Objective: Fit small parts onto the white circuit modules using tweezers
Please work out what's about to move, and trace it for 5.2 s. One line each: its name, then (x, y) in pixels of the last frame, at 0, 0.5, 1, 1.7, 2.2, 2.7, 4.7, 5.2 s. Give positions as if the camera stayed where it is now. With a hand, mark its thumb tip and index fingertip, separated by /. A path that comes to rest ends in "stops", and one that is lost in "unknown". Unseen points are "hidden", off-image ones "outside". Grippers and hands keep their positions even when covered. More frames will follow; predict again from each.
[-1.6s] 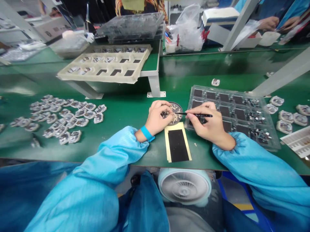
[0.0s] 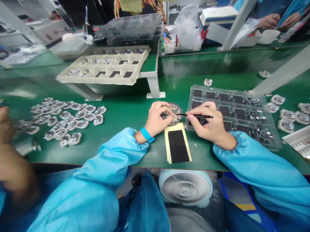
black tweezers: (196, 115) (194, 115) (197, 114) (197, 110) (193, 107) (196, 107) (203, 108) (202, 106)
left hand: (171, 116)/(172, 116) (170, 116)/(172, 117) (171, 116)/(172, 117) (170, 111)/(169, 112) (170, 109)/(164, 113) (167, 108)/(169, 107) unknown
right hand: (189, 116)/(188, 115) (189, 116)/(186, 115) (190, 114)/(188, 113) (191, 111)/(189, 111) (190, 108)/(187, 108) (191, 107)/(188, 106) (196, 107)/(193, 108) (196, 106)/(193, 104)

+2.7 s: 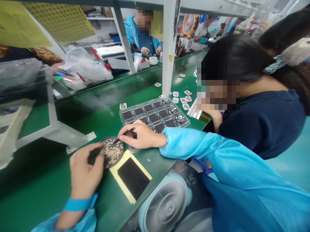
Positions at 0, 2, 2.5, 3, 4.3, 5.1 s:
black tweezers: (126, 134) (131, 131) (129, 130) (130, 126) (126, 149) (128, 139)
white circuit module: (123, 106) (123, 106) (123, 106) (112, 113) (118, 161) (110, 161)
right hand: (119, 138)/(119, 137) (123, 135)/(123, 136) (124, 134)/(121, 133) (124, 128)/(128, 131) (123, 156)/(121, 155) (122, 145)/(124, 143)

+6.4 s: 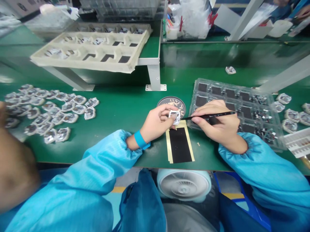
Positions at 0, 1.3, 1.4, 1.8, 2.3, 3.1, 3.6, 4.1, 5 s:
black tweezers: (208, 116) (205, 107) (207, 106) (199, 109) (216, 110) (267, 92) (258, 82) (201, 93) (193, 108)
white circuit module: (174, 117) (173, 115) (172, 114) (172, 115) (168, 111) (176, 122) (175, 122) (168, 113) (173, 108)
small dark circuit board: hidden hidden hidden hidden hidden hidden (244, 85) (190, 90) (178, 112)
left hand: (180, 118)/(178, 111) (177, 111)/(176, 107) (178, 110)/(176, 107) (174, 107)/(177, 106) (171, 105)/(172, 104) (186, 122)/(182, 116) (185, 119)/(181, 116) (174, 104)/(172, 108) (178, 120)/(176, 98)
right hand: (192, 119)/(194, 117) (196, 110)/(196, 111) (196, 109)/(195, 109) (193, 109)/(194, 109) (224, 103)/(213, 113) (259, 98)/(264, 96) (246, 84)/(247, 83) (190, 95)/(191, 94) (180, 115)/(179, 116)

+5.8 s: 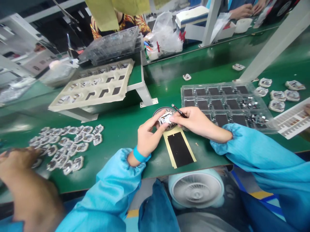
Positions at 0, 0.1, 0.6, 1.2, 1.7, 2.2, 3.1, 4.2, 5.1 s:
black tweezers: (180, 111) (180, 112) (179, 111) (179, 114) (175, 113) (174, 111) (173, 120) (201, 88) (181, 120)
white circuit module: (166, 119) (165, 119) (167, 119) (165, 121) (163, 123) (160, 122) (162, 126) hidden (149, 93)
white circuit module: (187, 77) (187, 77) (187, 77) (187, 77) (187, 77) (187, 77) (187, 77) (175, 78) (163, 122)
left hand: (167, 125)/(164, 112) (168, 125)/(164, 111) (170, 126)/(167, 113) (168, 123)/(166, 112) (170, 124)/(169, 118) (167, 120)/(168, 118) (165, 126)/(168, 124) (175, 83)/(169, 78) (172, 130)/(171, 117)
right hand: (169, 119)/(174, 123) (169, 120)/(174, 122) (168, 122)/(172, 115) (168, 123)/(168, 122) (167, 124)/(171, 124) (164, 122)/(169, 122) (171, 124)/(169, 123) (194, 90)/(193, 101) (176, 126)/(175, 124)

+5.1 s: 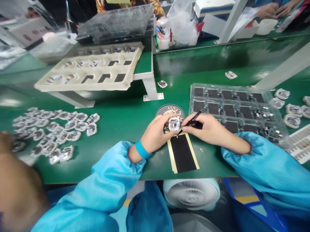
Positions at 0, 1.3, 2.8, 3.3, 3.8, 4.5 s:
black tweezers: (190, 122) (208, 118) (206, 119) (208, 120) (203, 122) (199, 111)
white circuit module: (174, 124) (173, 124) (172, 122) (174, 122) (178, 125) (179, 129)
left hand: (177, 132)/(178, 117) (177, 132)/(177, 116) (177, 129)/(176, 113) (180, 131)/(177, 113) (185, 135)/(180, 116) (184, 138)/(183, 118)
right hand: (183, 128)/(182, 126) (191, 122)/(189, 121) (190, 124)/(189, 122) (192, 126)/(192, 125) (188, 125)/(187, 123) (191, 113)/(192, 111)

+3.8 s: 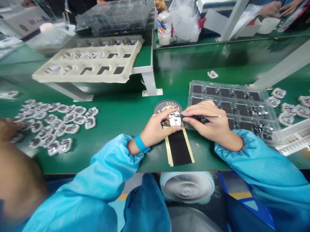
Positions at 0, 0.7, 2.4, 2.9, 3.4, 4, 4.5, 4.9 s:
black tweezers: (200, 116) (196, 105) (266, 103) (267, 106) (268, 104) (208, 106) (194, 112) (191, 112)
white circuit module: (175, 119) (176, 123) (172, 122) (173, 127) (175, 134) (174, 136) (173, 132) (172, 132)
small dark circuit board: hidden hidden hidden hidden hidden (194, 108) (177, 116) (178, 114)
left hand: (181, 129)/(178, 111) (181, 133)/(181, 113) (179, 128)/(174, 114) (182, 127)/(176, 117) (180, 129)/(173, 122) (182, 123)/(180, 124) (182, 121)/(177, 125) (177, 118)/(180, 121)
right hand: (185, 119)/(184, 117) (188, 107)/(189, 106) (260, 106)/(265, 107) (259, 110)/(266, 106) (258, 111)/(264, 110) (197, 112)/(194, 108) (177, 121)/(178, 113) (183, 115)/(182, 113)

